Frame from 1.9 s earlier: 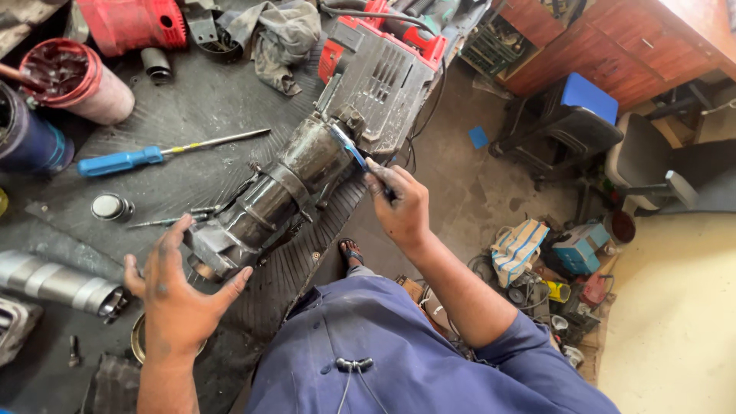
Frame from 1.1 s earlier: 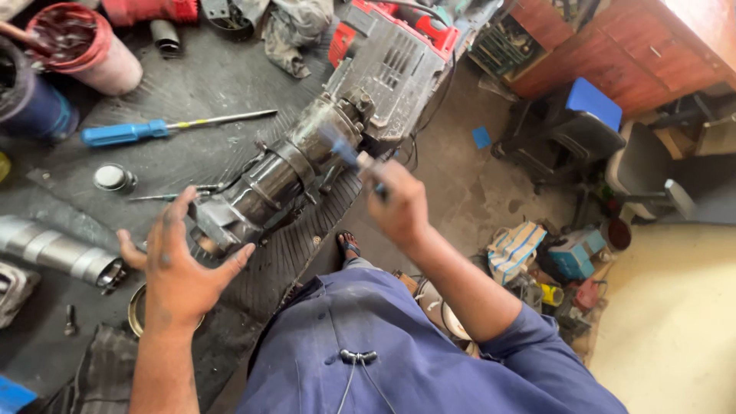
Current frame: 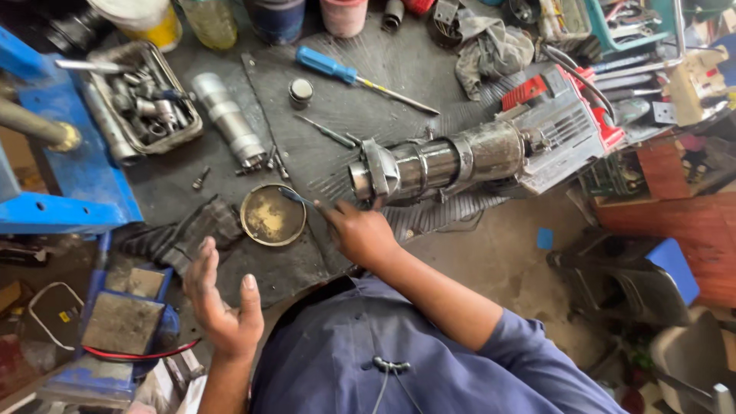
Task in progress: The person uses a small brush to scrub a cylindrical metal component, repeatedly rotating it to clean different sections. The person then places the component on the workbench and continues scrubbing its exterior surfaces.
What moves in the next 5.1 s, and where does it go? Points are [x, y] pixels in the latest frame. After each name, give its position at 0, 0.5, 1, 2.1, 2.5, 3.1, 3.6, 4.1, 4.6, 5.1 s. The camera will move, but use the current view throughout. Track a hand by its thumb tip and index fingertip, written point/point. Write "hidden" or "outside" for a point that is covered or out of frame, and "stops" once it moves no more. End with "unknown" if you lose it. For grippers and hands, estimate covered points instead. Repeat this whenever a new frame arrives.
blue toothbrush: [313, 206] [309, 212] [345, 234] [496, 200] [499, 180] [475, 186] [483, 186] [499, 175] [504, 172] [498, 186]
left hand: [249, 275]/[214, 248] [281, 253]/[236, 211] [312, 246]/[268, 197] [372, 201]/[352, 177] [392, 211]/[346, 155] [395, 232]/[375, 157] [389, 211]/[367, 138] [388, 210]/[372, 142] [388, 209]/[372, 142] [368, 209]/[353, 151]
right hand: [334, 232]/[317, 205] [331, 241]/[317, 211] [364, 249]/[355, 228] [492, 214]/[504, 202] [494, 200]/[500, 187] [488, 209]/[493, 183] [494, 202]/[500, 189] [500, 198]/[504, 188] [504, 199]/[505, 176] [501, 220]/[509, 193]

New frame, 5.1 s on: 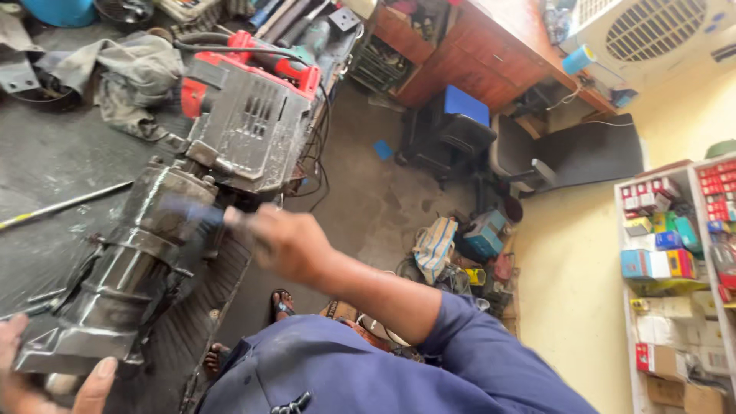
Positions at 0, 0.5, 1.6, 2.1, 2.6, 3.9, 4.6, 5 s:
blue toothbrush: [221, 217] [223, 213] [214, 222] [213, 212] [199, 219] [199, 236] [211, 188] [188, 231]
left hand: [112, 357]/[21, 324] [110, 357]/[15, 326] [103, 361]/[5, 326] [104, 358]/[4, 320] [102, 360]/outside [102, 359]/[5, 320] [109, 358]/[3, 320] [111, 359]/outside
right hand: [257, 240]/[235, 217] [250, 231]/[229, 215] [241, 241]/[224, 223] [241, 234]/[224, 222] [227, 230]/[211, 218] [234, 240]/[214, 225] [222, 218]/[218, 206] [227, 230]/[215, 216]

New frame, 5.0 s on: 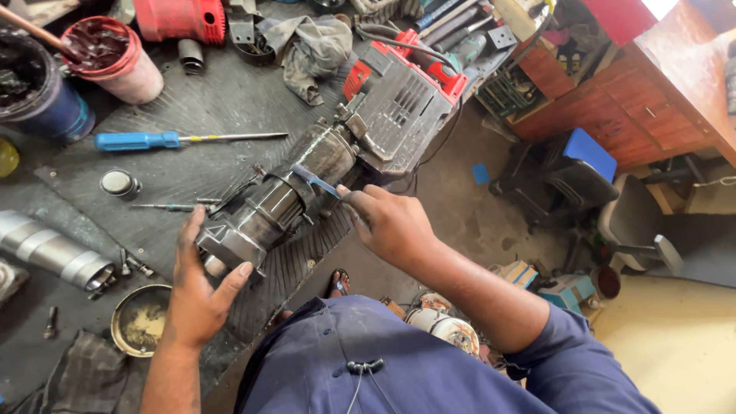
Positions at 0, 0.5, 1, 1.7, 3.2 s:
blue toothbrush: [331, 190] [342, 183] [316, 201] [193, 304] [361, 227]
left hand: [250, 267]/[196, 210] [247, 266]/[195, 209] [250, 265]/[197, 209] [166, 360]/[100, 347] [277, 285]/[186, 249]
right hand: [360, 199]/[355, 185] [355, 200]/[353, 188] [338, 212]/[341, 205] [229, 317]/[197, 302] [367, 247]/[366, 227]

